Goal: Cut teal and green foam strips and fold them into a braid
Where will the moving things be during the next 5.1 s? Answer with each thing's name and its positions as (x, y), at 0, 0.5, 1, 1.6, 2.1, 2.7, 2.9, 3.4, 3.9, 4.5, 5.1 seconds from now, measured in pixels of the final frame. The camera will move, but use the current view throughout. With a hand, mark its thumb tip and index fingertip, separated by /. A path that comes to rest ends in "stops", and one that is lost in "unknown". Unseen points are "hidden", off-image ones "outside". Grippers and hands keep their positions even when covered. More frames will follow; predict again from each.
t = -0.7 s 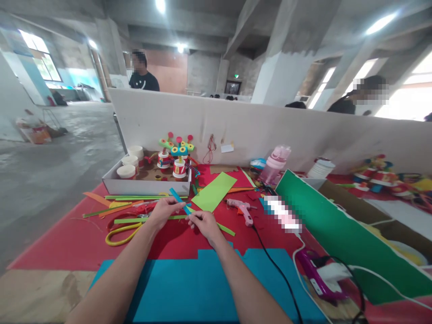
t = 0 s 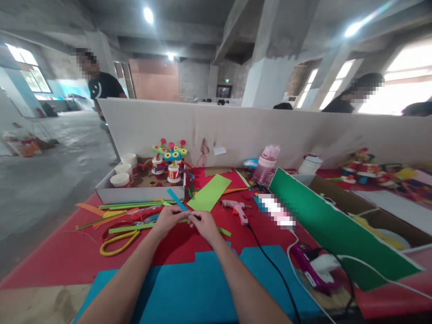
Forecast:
teal foam strip: (182, 206) (192, 199) (199, 205) (208, 209) (196, 210) (194, 218) (195, 208) (177, 202) stops
left hand: (189, 214)/(187, 218) (178, 201)/(176, 202) (183, 206)/(185, 204) (179, 215)/(181, 221) (169, 214)/(176, 213) (174, 216)/(181, 215) (174, 205)/(179, 199) (186, 207)/(184, 213) stops
right hand: (187, 214)/(185, 221) (192, 210)/(189, 209) (202, 203)/(202, 212) (198, 211)/(198, 207) (210, 206)/(206, 201) (192, 218)/(191, 219) (196, 212)/(196, 214) (189, 215)/(190, 217) stops

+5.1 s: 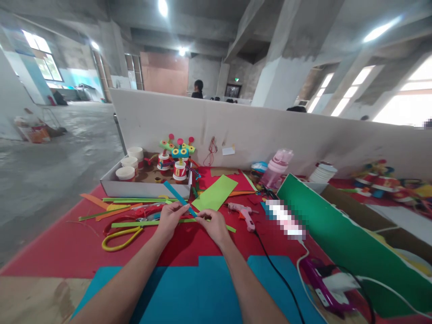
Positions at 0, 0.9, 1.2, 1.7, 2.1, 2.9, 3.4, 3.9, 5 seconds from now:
teal foam strip: (182, 200) (182, 200) (186, 199) (185, 206) (188, 198) (175, 196) (174, 196) (178, 193) (170, 193)
left hand: (191, 206)/(188, 213) (191, 206)/(188, 214) (196, 212)/(194, 214) (181, 199)/(177, 205) (166, 190)/(169, 192) (185, 201)/(185, 205) (184, 201)/(185, 203) (192, 209)/(192, 211) (189, 206)/(186, 212)

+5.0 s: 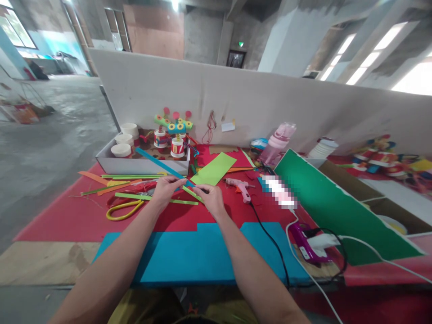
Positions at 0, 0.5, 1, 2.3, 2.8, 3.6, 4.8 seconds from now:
teal foam strip: (167, 168) (166, 168) (166, 169) (160, 170) (158, 169) (153, 170) (167, 170)

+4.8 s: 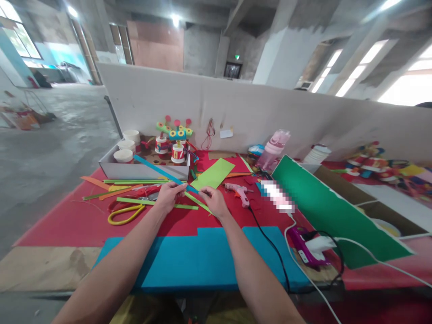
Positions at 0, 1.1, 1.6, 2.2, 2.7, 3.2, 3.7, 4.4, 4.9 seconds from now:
teal foam strip: (169, 176) (208, 183) (222, 169) (218, 183) (215, 187) (212, 189) (192, 178) (211, 160) (219, 180)
light green foam strip: (196, 201) (196, 201) (196, 201) (196, 201) (196, 201) (196, 201) (204, 208) (217, 199) (214, 190)
left hand: (188, 185)/(184, 189) (178, 186)/(176, 190) (201, 190)/(198, 192) (189, 198)/(184, 202) (179, 200)/(175, 205) (181, 201)/(177, 205) (185, 188)/(182, 193) (187, 189)/(186, 193) (192, 197)/(188, 201)
right hand: (199, 192)/(198, 195) (251, 174)/(244, 177) (201, 185)/(197, 190) (230, 177)/(229, 186) (246, 173)/(243, 180) (249, 175)/(245, 181) (201, 202)/(205, 201) (211, 187)/(212, 186) (211, 188)/(210, 188)

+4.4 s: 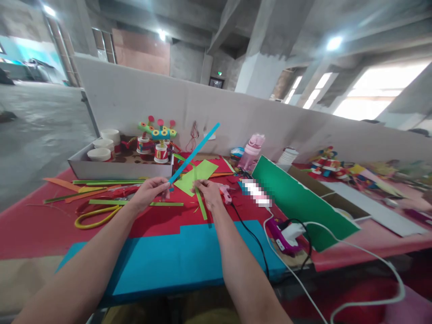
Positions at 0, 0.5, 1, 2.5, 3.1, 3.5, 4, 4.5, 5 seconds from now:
teal foam strip: (193, 156) (201, 175) (200, 177) (204, 162) (199, 163) (208, 162) (230, 166) (231, 153) (232, 159)
light green foam strip: (198, 193) (196, 184) (194, 184) (183, 192) stops
yellow-handled scissors: (103, 215) (103, 215) (103, 215) (98, 215) (72, 154) (45, 142) (172, 166) (175, 180) (176, 186)
left hand: (169, 185)/(168, 189) (174, 193)/(170, 198) (168, 194)/(165, 197) (96, 207)/(94, 209) (39, 169)/(63, 163) (22, 157)/(23, 139) (172, 182)/(172, 167) (168, 192)/(173, 185) (169, 196)/(172, 190)
right hand: (194, 182)/(195, 182) (194, 183)/(193, 184) (194, 182)/(194, 186) (188, 180)/(185, 185) (184, 183)/(182, 189) (187, 180)/(185, 184) (201, 173)/(202, 177) stops

